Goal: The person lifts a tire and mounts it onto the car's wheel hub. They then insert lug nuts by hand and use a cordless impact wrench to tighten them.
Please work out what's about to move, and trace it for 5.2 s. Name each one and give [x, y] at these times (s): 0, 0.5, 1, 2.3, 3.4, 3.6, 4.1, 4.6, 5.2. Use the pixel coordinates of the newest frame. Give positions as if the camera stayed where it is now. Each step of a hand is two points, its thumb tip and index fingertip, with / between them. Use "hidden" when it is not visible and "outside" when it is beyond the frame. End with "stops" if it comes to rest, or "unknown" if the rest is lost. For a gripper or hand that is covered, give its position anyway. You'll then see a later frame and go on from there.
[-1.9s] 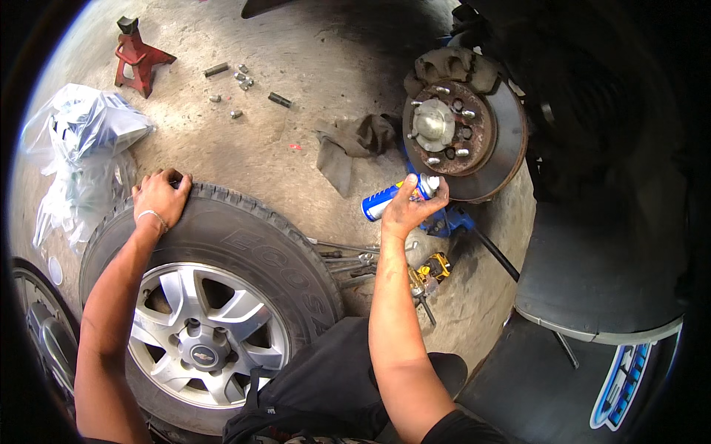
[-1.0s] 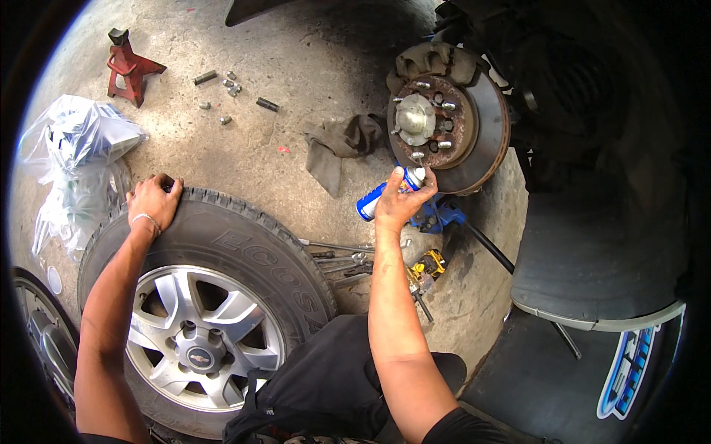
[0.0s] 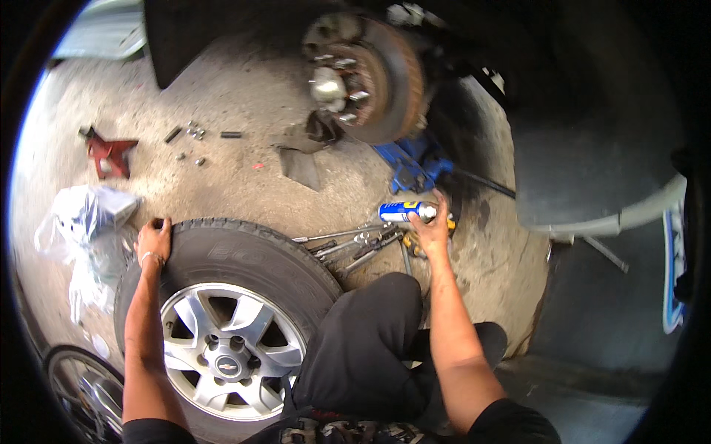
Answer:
blue and white spray can: [405, 212] [409, 281] stops
car tire with silver alloy rim: [230, 339] [230, 339] [230, 339] [232, 350] hidden [104, 433] outside outside outside
left hand: [167, 219]/[161, 223] [337, 289]/[328, 274] [335, 292]/[326, 281] outside unknown
right hand: [408, 216]/[435, 191] [408, 287]/[418, 268] [417, 257]/[411, 244] [270, 352]/[271, 328] [69, 365]/[96, 229] unknown

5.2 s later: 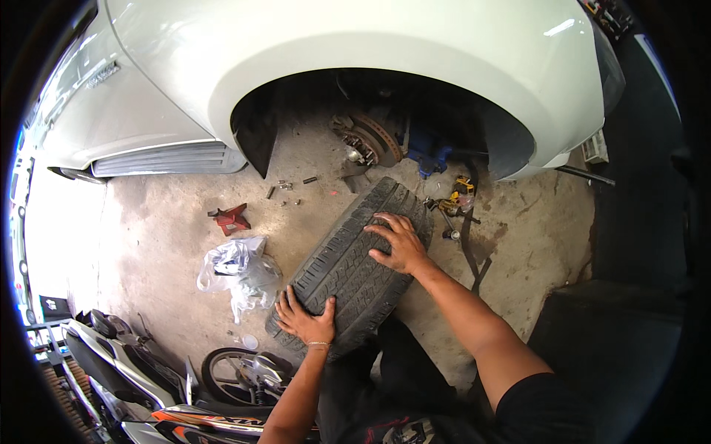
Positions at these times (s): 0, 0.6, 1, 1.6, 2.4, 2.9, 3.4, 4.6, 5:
car tire with silver alloy rim: [350, 270] [354, 277] [373, 269] [344, 250] [341, 195] [356, 174] [354, 169] [349, 164] [356, 162]
right hand: [371, 254]/[369, 229] [409, 284]/[421, 264] [436, 326]/[452, 319] [341, 334]/[380, 330] [321, 176]/[356, 165] [325, 110]/[345, 106] [349, 185]/[368, 176] [342, 173]/[356, 162] [382, 189]/[397, 183]

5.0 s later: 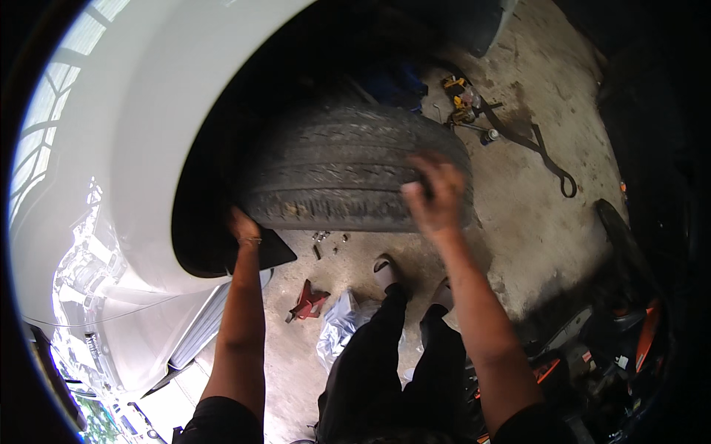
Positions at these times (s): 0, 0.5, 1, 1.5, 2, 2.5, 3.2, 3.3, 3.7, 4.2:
car tire with silver alloy rim: [353, 172] [353, 176] [371, 172] [359, 167] [350, 213] [353, 194] [362, 156] [362, 154] [355, 167] [352, 169]
silver wheel center cap: hidden hidden hidden hidden [348, 229] [352, 217] [365, 208] [363, 209] [360, 206] [352, 203]
left hand: [230, 204]/[229, 201] [227, 212]/[233, 201] [275, 230]/[272, 229] [296, 212]/[301, 201] [294, 192]/[306, 177] [298, 191]/[305, 176] [300, 204]/[305, 186] [300, 204]/[305, 188] [295, 199]/[302, 182] [286, 200]/[293, 180]
right hand: [407, 180]/[413, 157] [400, 181]/[416, 150] [402, 160]/[420, 132] [405, 207]/[419, 154] [413, 194]/[429, 154] [398, 242]/[393, 243] [435, 225]/[425, 216] [431, 228]/[421, 222] [423, 216]/[410, 203] [419, 215]/[409, 205]

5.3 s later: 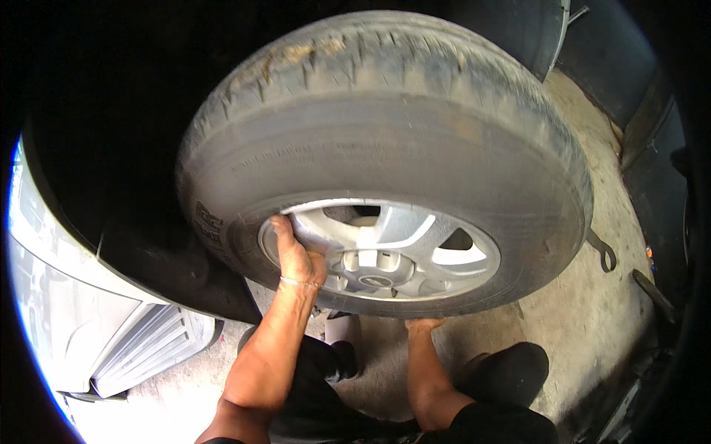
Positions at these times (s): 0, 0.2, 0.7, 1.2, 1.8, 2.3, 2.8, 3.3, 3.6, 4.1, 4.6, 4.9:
car tire with silver alloy rim: [382, 200] [388, 202] [374, 167] [377, 167] [374, 163] [378, 170] [371, 189] [375, 164] [373, 162] [377, 160] [369, 184] [372, 184]
silver wheel center cap: [375, 273] [385, 269] [389, 206] [385, 213] [379, 224] [370, 219] [369, 210] [357, 213] [345, 222] [357, 219] [367, 208] [369, 209]
left hand: [268, 219]/[294, 197] [260, 204]/[295, 183] [281, 123]/[310, 124] [308, 117]/[332, 124] [337, 120]/[339, 131] [381, 107]/[372, 116] [388, 107]/[391, 115] [397, 105]/[382, 134] [367, 116]/[356, 135] [333, 114]/[340, 119] [347, 104]/[335, 101] [370, 95]/[359, 93]
right hand: [450, 310]/[435, 291] [468, 312]/[452, 292] [463, 277]/[445, 264] [434, 282]/[419, 265] [444, 272]/[428, 257] [429, 290]/[414, 274] [407, 285]/[393, 269] [379, 282]/[367, 269] [373, 284]/[363, 275] [432, 274]/[418, 258] [438, 268]/[423, 257] [428, 274]/[415, 260]

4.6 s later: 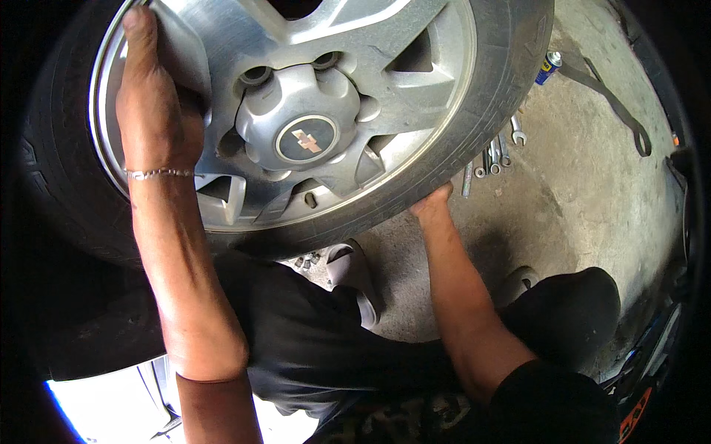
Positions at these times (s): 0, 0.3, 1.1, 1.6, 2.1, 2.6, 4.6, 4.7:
car tire with silver alloy rim: [291, 94] [293, 93] [293, 98] [276, 68] [284, 66] [295, 76] [309, 56] [308, 57]
silver wheel center cap: [302, 128] [301, 130] [315, 125] [305, 153] [319, 139] [338, 138] [326, 121] [325, 120]
left hand: [134, 25]/[164, 25] outside [107, 28]/[150, 3] [144, 21]/[191, 60] [167, 18]/[204, 26] [118, 250]/[126, 243] [139, 216]/[167, 226] [151, 207]/[178, 218]
right hand: [443, 169]/[421, 158] [433, 180]/[411, 165] [427, 176]/[406, 162] [405, 177]/[386, 161] [383, 191]/[362, 175] [392, 180]/[371, 183] [498, 111]/[473, 98] [496, 111]/[472, 98]

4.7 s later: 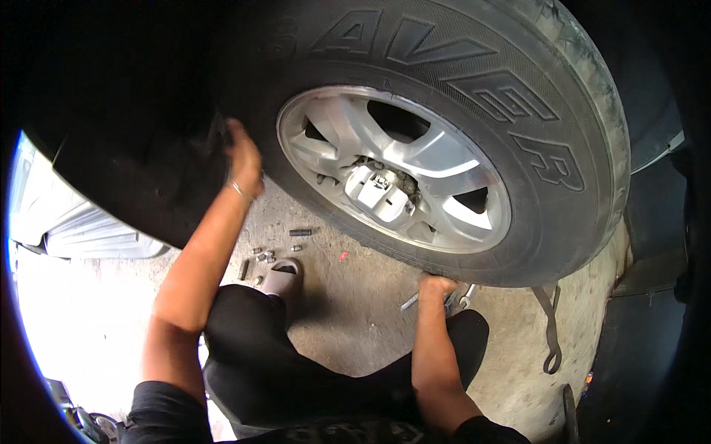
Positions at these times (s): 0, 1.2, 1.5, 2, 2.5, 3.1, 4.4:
car tire with silver alloy rim: [405, 153] [447, 139] [445, 143] [433, 144] [432, 149] [441, 148] [431, 144]
silver wheel center cap: [375, 194] [395, 173] [395, 172] [385, 179] [386, 177] [395, 174] [380, 186]
left hand: [241, 125]/[233, 142] [405, 178]/[351, 183] [402, 173]/[352, 182] [397, 176]/[341, 172] [399, 174]/[367, 155] [403, 168]/[376, 155] [344, 173]/[327, 161]
right hand: [464, 272]/[457, 252] [468, 257]/[451, 246] [471, 264]/[454, 251] [476, 271]/[468, 253] [485, 277]/[476, 257] [494, 275]/[480, 256] [500, 274]/[482, 261]

